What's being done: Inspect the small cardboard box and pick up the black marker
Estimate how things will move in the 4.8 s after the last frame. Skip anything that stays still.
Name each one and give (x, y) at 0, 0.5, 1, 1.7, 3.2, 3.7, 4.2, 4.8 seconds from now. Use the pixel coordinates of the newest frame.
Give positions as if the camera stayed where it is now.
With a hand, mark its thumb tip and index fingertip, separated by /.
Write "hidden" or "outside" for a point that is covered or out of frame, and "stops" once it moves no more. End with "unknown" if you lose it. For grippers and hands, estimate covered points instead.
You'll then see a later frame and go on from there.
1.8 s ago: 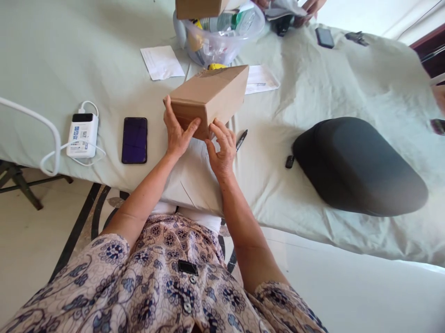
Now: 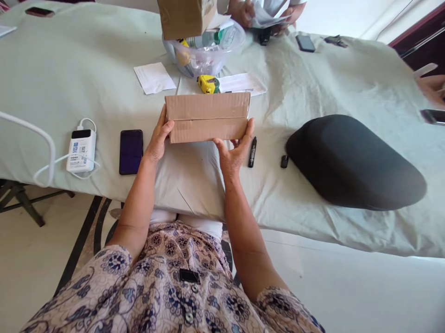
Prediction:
small cardboard box with scribbles: (208, 117) (205, 123) (203, 122) (193, 120) (198, 106) (208, 104) (202, 104) (205, 104)
left hand: (170, 124)/(172, 102) (178, 129)/(172, 105) (184, 127)/(168, 122) (181, 126)/(173, 109) (172, 122)/(177, 113) (171, 122)/(179, 117) (181, 129)/(173, 118) (203, 142)/(171, 113)
right hand: (214, 140)/(250, 118) (248, 132)/(237, 138) (229, 132)/(233, 137) (212, 141)/(215, 144) (225, 135)/(223, 125) (195, 145)/(230, 118) (192, 149)/(205, 130) (202, 144)/(217, 125)

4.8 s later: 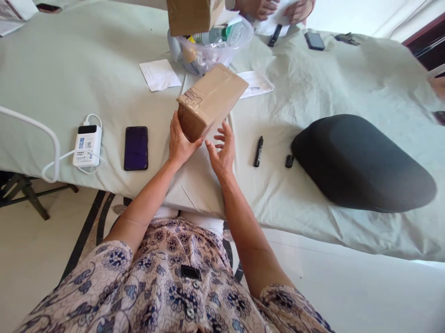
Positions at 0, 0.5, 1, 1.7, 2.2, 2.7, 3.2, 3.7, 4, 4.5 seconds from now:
small cardboard box with scribbles: (211, 101) (229, 111) (221, 121) (220, 105) (220, 106) (223, 108) (223, 112) (221, 112) stops
left hand: (208, 140)/(176, 110) (202, 149)/(191, 108) (182, 133)/(180, 107) (197, 138)/(188, 110) (201, 146)/(181, 108) (188, 132)/(180, 110) (191, 133)/(184, 105) (192, 137)/(185, 110) (195, 133)/(185, 118) (201, 134)/(178, 115)
right hand: (207, 142)/(222, 122) (241, 130)/(269, 121) (260, 128)/(249, 132) (217, 136)/(253, 114) (236, 131)/(250, 121) (253, 132)/(247, 124) (246, 132)/(249, 129) unknown

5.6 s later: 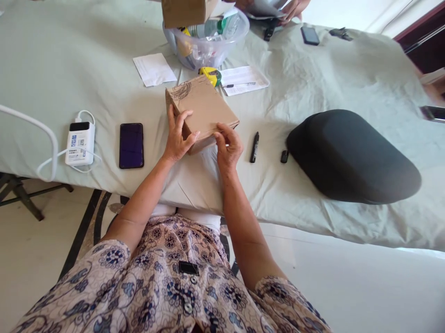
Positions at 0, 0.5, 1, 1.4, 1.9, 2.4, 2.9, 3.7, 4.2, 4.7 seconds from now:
small cardboard box with scribbles: (201, 112) (202, 110) (198, 103) (206, 95) (210, 98) (215, 96) (215, 101) (226, 110) (211, 103) (194, 105)
left hand: (198, 135)/(191, 114) (188, 130)/(189, 113) (170, 117)/(173, 104) (177, 123)/(160, 94) (186, 129)/(183, 106) (192, 133)/(187, 108) (196, 132)/(200, 114) (207, 137)/(225, 131) (196, 132)/(187, 108) (199, 146)/(179, 110)
right hand: (216, 133)/(216, 126) (235, 127)/(228, 126) (229, 129)/(227, 124) (229, 131)/(232, 130) (214, 135)/(216, 135) (243, 132)/(224, 119) (248, 131)/(266, 112) (282, 129)/(259, 118) (244, 124)/(249, 113) (213, 133)/(236, 111)

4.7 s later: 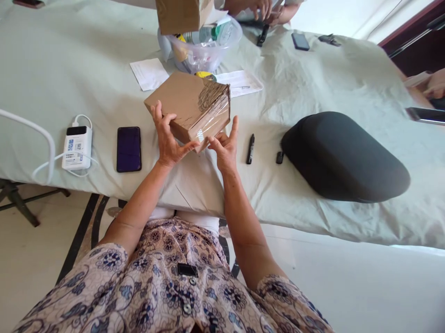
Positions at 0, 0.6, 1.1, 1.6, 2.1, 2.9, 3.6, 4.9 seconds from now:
small cardboard box with scribbles: (191, 109) (200, 113) (202, 117) (199, 116) (202, 116) (197, 114) (196, 111) (198, 110)
black marker: (250, 149) (250, 149) (250, 149) (250, 149) (250, 149) (242, 146) (208, 152) (225, 149)
left hand: (196, 149)/(176, 114) (194, 142)/(189, 120) (196, 139)/(192, 125) (187, 131)/(182, 116) (191, 135)/(186, 119) (186, 130)/(180, 117) (183, 128)/(183, 120) (184, 128)/(182, 121)
right hand: (209, 136)/(232, 114) (232, 131)/(227, 129) (235, 129)/(227, 140) (210, 135)/(221, 120) (211, 135)/(223, 124) (243, 152)/(236, 143) (218, 142)/(216, 135) (219, 135)/(214, 142)

